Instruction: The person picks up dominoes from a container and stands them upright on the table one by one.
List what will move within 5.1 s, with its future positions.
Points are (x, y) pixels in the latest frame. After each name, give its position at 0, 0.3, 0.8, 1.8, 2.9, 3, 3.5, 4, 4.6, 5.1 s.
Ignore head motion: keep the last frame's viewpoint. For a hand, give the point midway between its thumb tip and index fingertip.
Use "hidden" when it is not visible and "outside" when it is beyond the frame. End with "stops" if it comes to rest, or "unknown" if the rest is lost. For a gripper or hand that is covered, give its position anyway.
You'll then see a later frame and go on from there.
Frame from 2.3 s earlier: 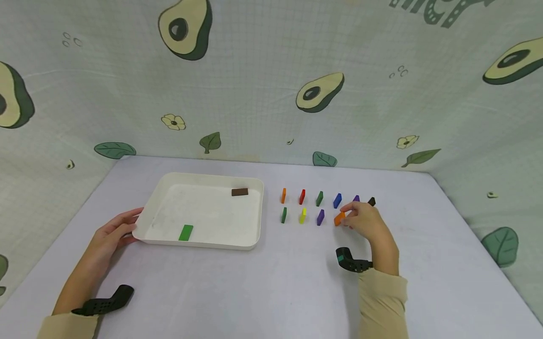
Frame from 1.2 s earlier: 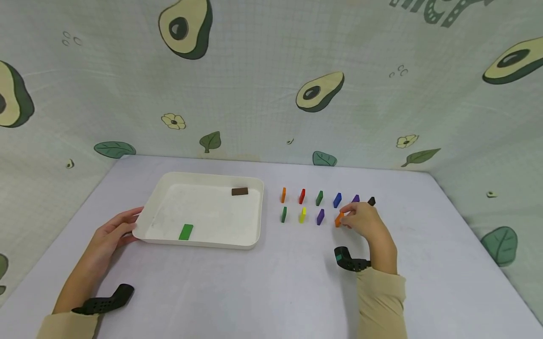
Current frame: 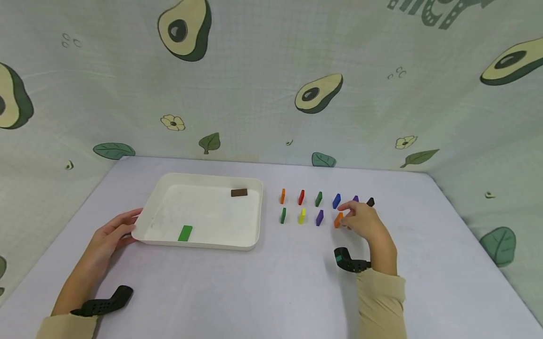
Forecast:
right hand: (344, 218) (344, 216) (312, 208) (232, 227) (185, 231) stops

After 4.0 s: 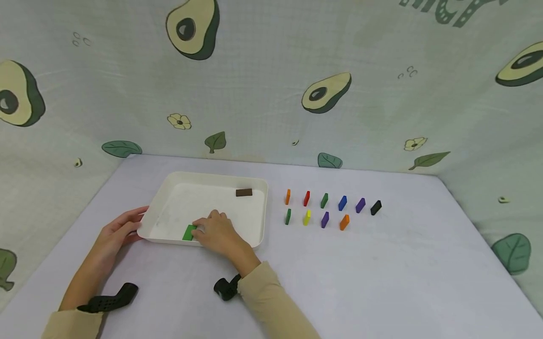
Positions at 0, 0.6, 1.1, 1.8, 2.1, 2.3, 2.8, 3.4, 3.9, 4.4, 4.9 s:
light green domino: (189, 233) (189, 232) (190, 231) (184, 236) (183, 237) (185, 237) (192, 238) (192, 234) (199, 222) (199, 225) (211, 229)
right hand: (189, 230) (191, 231) (193, 231) (189, 234) (185, 238) (184, 238) (192, 238) (191, 232) (199, 223) (199, 222) (209, 227)

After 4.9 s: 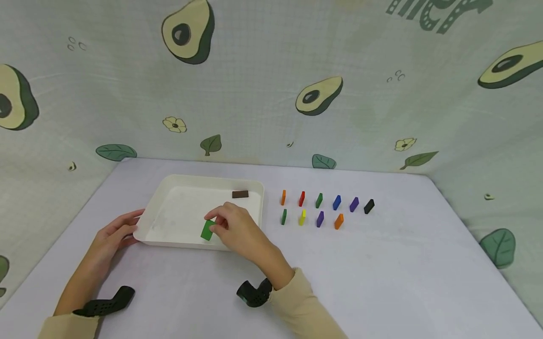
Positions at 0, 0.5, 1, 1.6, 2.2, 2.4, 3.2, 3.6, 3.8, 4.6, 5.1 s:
light green domino: (208, 230) (223, 235) (239, 239) (265, 228) (300, 213) (314, 209) (347, 206) (356, 207) (358, 210) (360, 219) (360, 221)
right hand: (206, 227) (224, 232) (241, 236) (269, 226) (310, 214) (325, 210) (358, 206) (365, 208) (367, 210) (369, 219) (368, 223)

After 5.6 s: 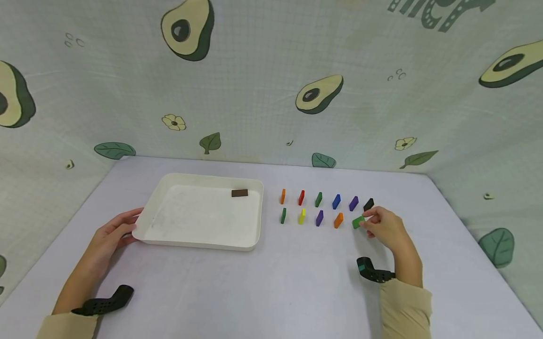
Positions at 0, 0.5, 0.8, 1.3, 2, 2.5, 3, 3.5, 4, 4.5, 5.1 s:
right hand: (367, 224) (367, 220) (367, 220) (367, 221) (367, 220) (362, 213) (342, 208) (315, 211) (279, 222) (258, 221) (243, 215)

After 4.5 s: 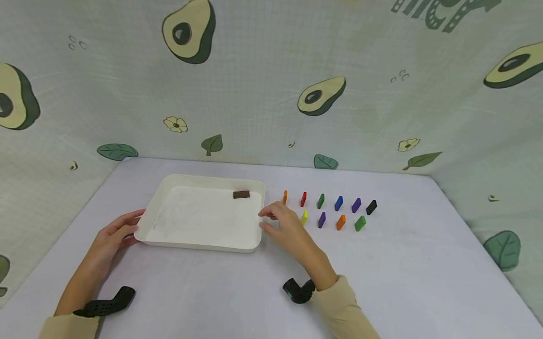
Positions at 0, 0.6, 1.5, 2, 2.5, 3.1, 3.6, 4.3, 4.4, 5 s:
brown domino: (242, 194) (242, 194) (242, 194) (241, 194) (238, 200) (236, 217) stops
right hand: (260, 223) (245, 217) (233, 211) (231, 209) (231, 214) (236, 220) (232, 227) stops

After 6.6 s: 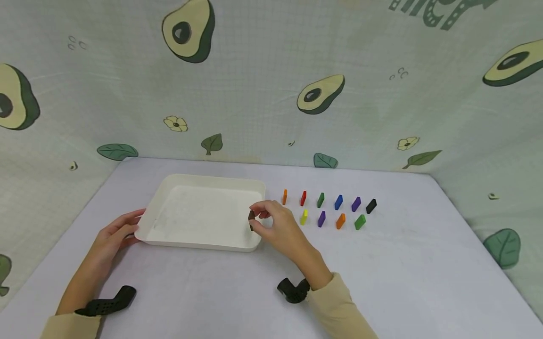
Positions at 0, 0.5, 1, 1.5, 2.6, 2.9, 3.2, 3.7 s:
brown domino: (252, 220) (267, 211) (284, 208) (307, 204) (360, 202) (371, 205) (374, 207) (380, 209)
right hand: (251, 219) (268, 209) (285, 207) (312, 203) (368, 200) (379, 203) (385, 205) (387, 208)

